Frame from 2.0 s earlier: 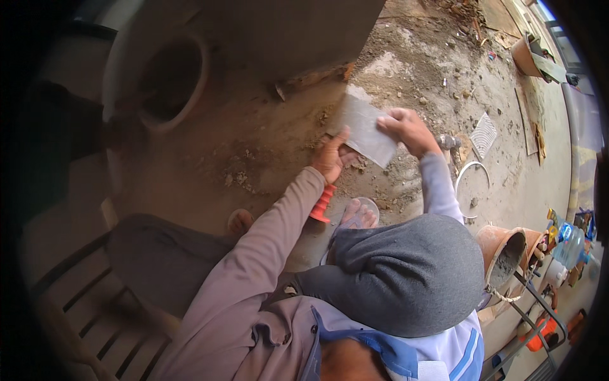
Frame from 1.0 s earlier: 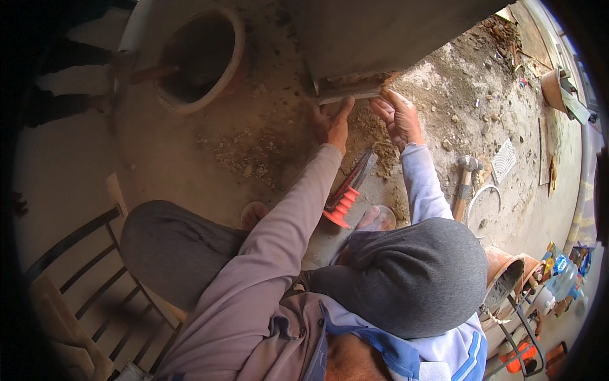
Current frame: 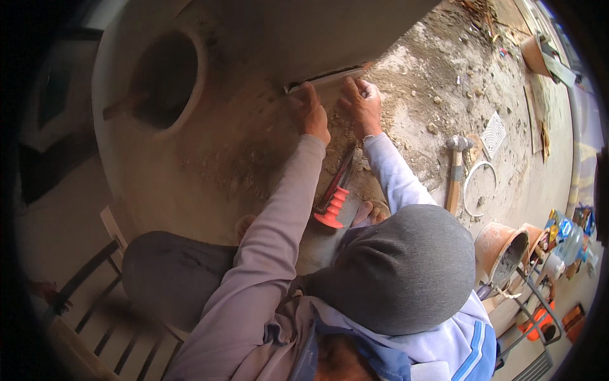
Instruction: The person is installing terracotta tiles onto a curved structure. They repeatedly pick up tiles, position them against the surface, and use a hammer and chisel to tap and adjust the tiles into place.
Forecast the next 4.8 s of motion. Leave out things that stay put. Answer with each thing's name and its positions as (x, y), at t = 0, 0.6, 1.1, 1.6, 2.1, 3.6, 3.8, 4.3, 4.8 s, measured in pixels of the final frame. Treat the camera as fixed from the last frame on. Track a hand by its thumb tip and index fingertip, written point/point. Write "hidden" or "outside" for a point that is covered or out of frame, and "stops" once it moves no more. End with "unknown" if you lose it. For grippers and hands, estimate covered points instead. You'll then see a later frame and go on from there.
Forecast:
pale rectangular tile: (325, 82) (323, 83) (321, 81) (323, 80) (365, 111) (398, 122) stops
ball-peen hammer with wooden handle: (456, 169) (456, 169) (456, 169) (456, 169) (456, 169) (456, 183) (423, 191) (406, 202) (404, 205)
dark steel chisel: (337, 177) (337, 177) (337, 177) (337, 177) (337, 177) (371, 124) (373, 121) (376, 118) (382, 116)
left hand: (305, 83)/(298, 91) (298, 81)/(295, 83) (292, 79)/(291, 80) (290, 78)/(287, 81) (347, 150)/(315, 129) (367, 95)/(366, 105) (369, 92)/(367, 103) (371, 89)/(369, 97) (374, 84)/(368, 91)
right hand: (349, 78)/(350, 81) (338, 79)/(338, 78) (330, 83)/(342, 83) (337, 91)/(344, 82) (388, 118)/(388, 111) (458, 168)/(450, 167) (422, 174)/(419, 175) (403, 187)/(403, 191) (402, 188)/(401, 194)

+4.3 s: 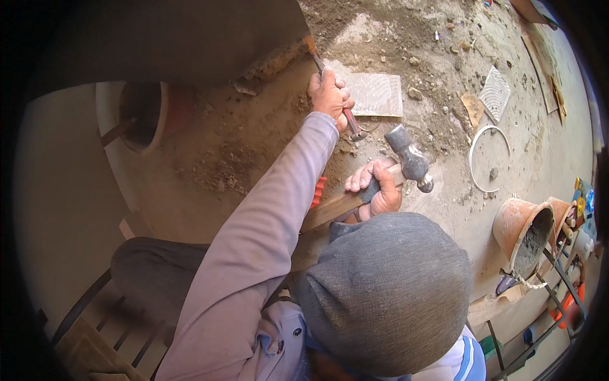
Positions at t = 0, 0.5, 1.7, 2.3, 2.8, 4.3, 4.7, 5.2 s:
ball-peen hammer with wooden handle: (381, 181) (379, 185) (373, 175) (369, 179) (373, 182) (458, 120) (445, 128) (445, 108)
dark steel chisel: (335, 93) (345, 92) (344, 90) (335, 99) (340, 96) (326, 140) (313, 112) (313, 112)
left hand: (330, 65)/(330, 74) (332, 59)/(330, 68) (330, 59)/(329, 67) (331, 72)/(330, 78) (332, 65)/(330, 72) (338, 157)/(332, 147) (326, 99)/(321, 74) (321, 111)/(310, 93)
right hand: (378, 164)/(379, 169) (377, 165)/(377, 173) (371, 159)/(370, 161) (367, 165)/(366, 167) (372, 168)/(371, 171) (449, 120)/(461, 118) (438, 130)/(451, 124) (392, 119)/(378, 81)

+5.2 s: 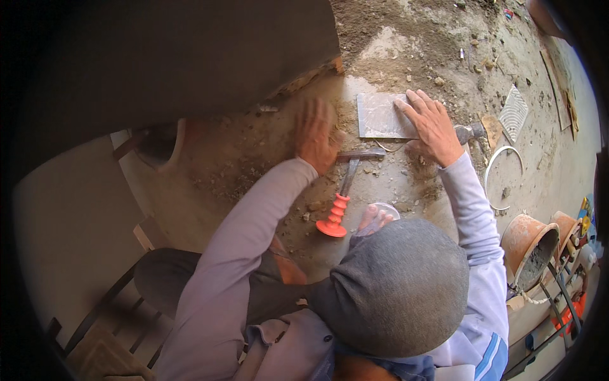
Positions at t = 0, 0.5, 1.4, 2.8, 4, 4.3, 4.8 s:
pale rectangular tile: (390, 116) (364, 120) (313, 96) (295, 85) (319, 80) (321, 79) (314, 83)
ball-peen hammer with wooden handle: (466, 135) (466, 135) (466, 135) (466, 135) (456, 153) (397, 159) (362, 170)
left hand: (344, 129)/(333, 109) (311, 124)/(326, 121) (282, 102)/(279, 103) (266, 96)/(269, 98) (309, 84)/(287, 105) (307, 80)/(296, 90) (302, 84)/(284, 91)
right hand: (414, 138)/(402, 100) (393, 150)/(390, 113) (318, 98)/(344, 78) (310, 72)/(331, 74) (460, 162)/(462, 144) (400, 187)/(398, 187) (374, 209)/(375, 205)

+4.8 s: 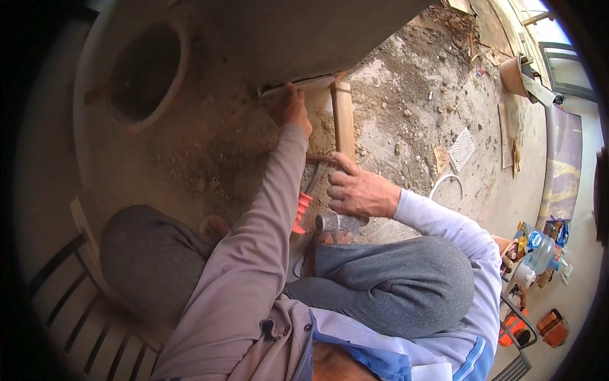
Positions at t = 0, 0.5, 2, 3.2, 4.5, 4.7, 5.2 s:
pale rectangular tile: (303, 88) (297, 85) (297, 90) (373, 144) (381, 149) stops
ball-peen hammer with wooden handle: (344, 167) (336, 165) (416, 174) (415, 205) (408, 202) (404, 198) (376, 209)
dark steel chisel: (319, 159) (319, 159) (319, 159) (319, 159) (322, 142) (330, 127) (335, 119)
left hand: (293, 85)/(271, 87) (286, 82)/(265, 88) (262, 91)/(262, 91) (360, 155)/(349, 124) (330, 132)/(326, 138) (330, 110)/(333, 112) (329, 103)/(338, 105)
right hand: (340, 207)/(340, 204) (334, 211)/(333, 208) (401, 180)/(403, 169) (406, 207)/(406, 199) (411, 197)/(406, 181) (398, 198)/(389, 181) (360, 209)/(368, 194)

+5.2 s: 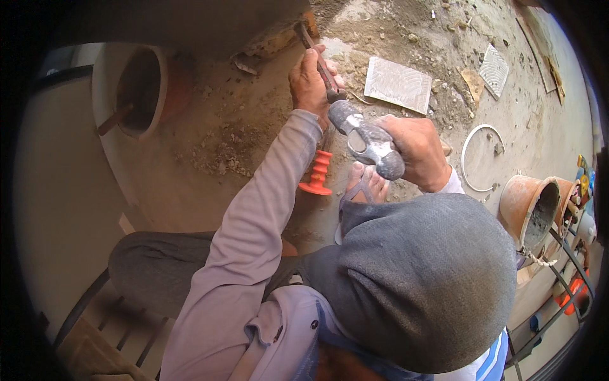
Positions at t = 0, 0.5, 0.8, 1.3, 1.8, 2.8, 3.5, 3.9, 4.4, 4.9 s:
ball-peen hammer with wooden handle: (383, 143) (385, 150) (385, 150) (374, 134) (366, 139) (368, 150) (373, 148) (385, 151) (371, 143) (374, 139)
dark steel chisel: (319, 61) (316, 63) (316, 64) (309, 59) (306, 59) (302, 63) (322, 65) (330, 60) (326, 57) (323, 54)
left hand: (307, 48)/(323, 49) (306, 49)/(322, 50) (310, 47)/(323, 47) (304, 41)/(317, 43) (299, 41)/(315, 42) (297, 48)/(312, 48) (335, 58)/(331, 51) (340, 44)/(336, 51) (337, 36)/(335, 42) (332, 34)/(331, 40)
right hand: (372, 151)/(375, 129) (379, 156)/(378, 140) (374, 156)/(378, 143) (362, 139)/(368, 133) (353, 143)/(360, 137) (354, 160)/(359, 145) (368, 164)/(367, 140) (372, 157)/(377, 135) (360, 151)/(371, 133) (360, 143)/(370, 129)

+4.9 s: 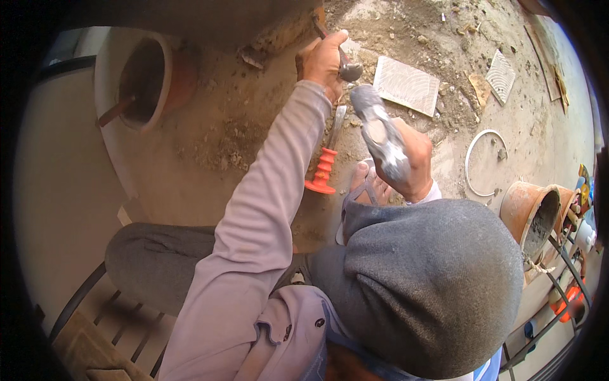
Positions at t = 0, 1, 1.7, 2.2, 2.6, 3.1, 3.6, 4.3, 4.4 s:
ball-peen hammer with wooden handle: (384, 138) (413, 133) (415, 130) (412, 131) (410, 143) (428, 127) stops
dark steel chisel: (335, 50) (345, 58) (346, 57) (342, 54) (343, 62) (348, 61) stops
left hand: (346, 30)/(344, 36) (353, 49)/(352, 58) (354, 46)/(354, 50) (351, 41)/(351, 48) (353, 52)/(353, 49) (356, 54)/(354, 52) (355, 51)/(352, 48) stops
right hand: (370, 142)/(381, 128) (406, 147)/(402, 130) (411, 144)/(408, 128) (411, 137)/(412, 126) (409, 149)/(407, 135) (413, 144)/(411, 133) (415, 139)/(415, 130) (417, 135)/(419, 125) (418, 140)/(419, 129)

